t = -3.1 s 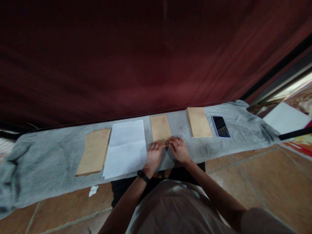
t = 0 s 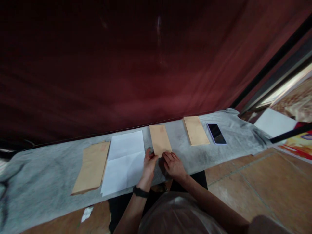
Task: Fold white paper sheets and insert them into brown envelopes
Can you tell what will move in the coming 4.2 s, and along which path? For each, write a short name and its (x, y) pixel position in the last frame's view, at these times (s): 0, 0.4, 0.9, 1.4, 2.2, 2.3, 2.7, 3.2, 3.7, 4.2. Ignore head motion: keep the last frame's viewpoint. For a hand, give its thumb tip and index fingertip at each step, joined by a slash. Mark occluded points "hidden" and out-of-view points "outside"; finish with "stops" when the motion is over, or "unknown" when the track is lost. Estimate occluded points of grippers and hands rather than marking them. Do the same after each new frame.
brown envelope: (160, 140) (166, 132) (162, 142) stops
left hand: (157, 155)/(155, 148) (166, 149)/(162, 143) (162, 157)/(157, 149) (164, 155)/(162, 147) (169, 142)/(169, 136) (169, 148)/(170, 141) (171, 172)/(168, 158) (169, 174)/(164, 161) (174, 175)/(167, 162) (174, 174)/(167, 159)
right hand: (165, 163)/(161, 155) (172, 147)/(170, 151) (169, 158)/(164, 161) (167, 169)/(165, 158) (167, 168)/(164, 158) (167, 168)/(164, 158) (171, 167)/(166, 160) (173, 166)/(169, 157) (164, 164)/(160, 156) (163, 150)/(160, 142)

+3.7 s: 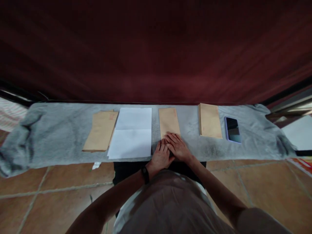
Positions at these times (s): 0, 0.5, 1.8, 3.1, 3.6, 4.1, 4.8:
brown envelope: (169, 124) (169, 123) (169, 124) (168, 125) (180, 118) (216, 117) (211, 121)
left hand: (175, 157)/(171, 144) (176, 157)/(171, 142) (173, 156)/(172, 142) (170, 140)/(168, 134) (178, 139)/(176, 133) (168, 141)/(166, 139) (148, 154)/(147, 144)
right hand: (168, 145)/(165, 137) (169, 132)/(168, 123) (172, 121)/(174, 114) (179, 142)/(181, 134) (185, 139)/(183, 141) (214, 129)/(216, 135) (209, 135)/(204, 138)

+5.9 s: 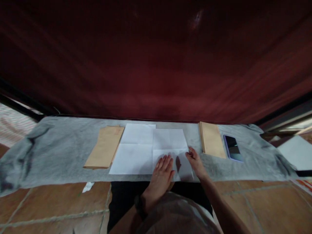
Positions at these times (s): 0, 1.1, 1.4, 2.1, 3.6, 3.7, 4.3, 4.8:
white paper sheet: (171, 151) (169, 151) (170, 151) (173, 151) (174, 154) (176, 152) (183, 141) (174, 154)
left hand: (174, 172)/(174, 161) (168, 135)/(167, 128) (166, 148)/(166, 139) (168, 162)/(168, 151) unknown

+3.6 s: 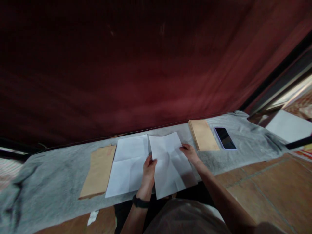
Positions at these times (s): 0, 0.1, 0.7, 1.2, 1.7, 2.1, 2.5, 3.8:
white paper sheet: (169, 161) (169, 158) (171, 146) (169, 160) (169, 161) (169, 161) (169, 159) (165, 148)
right hand: (179, 147)/(179, 149) (180, 145)/(181, 147) (188, 144)/(186, 140) (191, 177)/(182, 165) (190, 181)/(181, 166) (189, 181)/(182, 167) (189, 177)/(184, 171) (178, 142)/(180, 142)

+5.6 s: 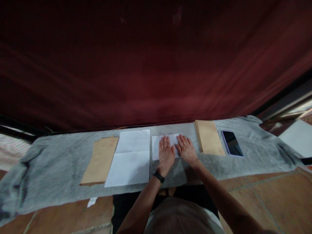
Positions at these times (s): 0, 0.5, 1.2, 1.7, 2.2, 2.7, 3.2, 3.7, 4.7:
white paper sheet: (168, 146) (169, 146) (168, 146) (169, 145) (168, 146) (170, 137) (170, 150) (171, 147) (172, 147)
left hand: (172, 147)/(167, 138) (170, 145)/(163, 137) (170, 156)/(168, 146) (170, 156)/(168, 146) (171, 156)/(167, 146) (175, 149)/(172, 141) (174, 157)/(176, 157) (175, 157)/(177, 157) (171, 160)/(172, 150)
right hand: (178, 146)/(177, 138) (177, 146)/(178, 138) (172, 148)/(170, 139) (173, 148)/(172, 140) (184, 147)/(185, 143) (184, 142)/(178, 140) (183, 153)/(180, 149) (184, 150)/(180, 144) (172, 155)/(167, 150)

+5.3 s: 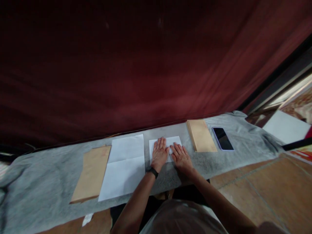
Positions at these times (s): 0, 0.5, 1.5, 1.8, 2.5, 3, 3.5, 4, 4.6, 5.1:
left hand: (168, 148)/(167, 140) (168, 169)/(170, 161) (170, 171)/(170, 160) (170, 170)/(170, 160) (170, 171)/(170, 160) (171, 170)/(171, 160) (171, 170)/(171, 160) (171, 170)/(170, 160) (168, 164)/(170, 155) (164, 162)/(167, 155)
right hand: (173, 155)/(170, 147) (165, 155)/(163, 148) (164, 148)/(164, 140) (165, 147)/(164, 140) (167, 154)/(164, 148) (171, 152)/(170, 145) (172, 153)/(170, 146) (162, 153)/(160, 145) (167, 146)/(164, 141) (164, 151)/(161, 144)

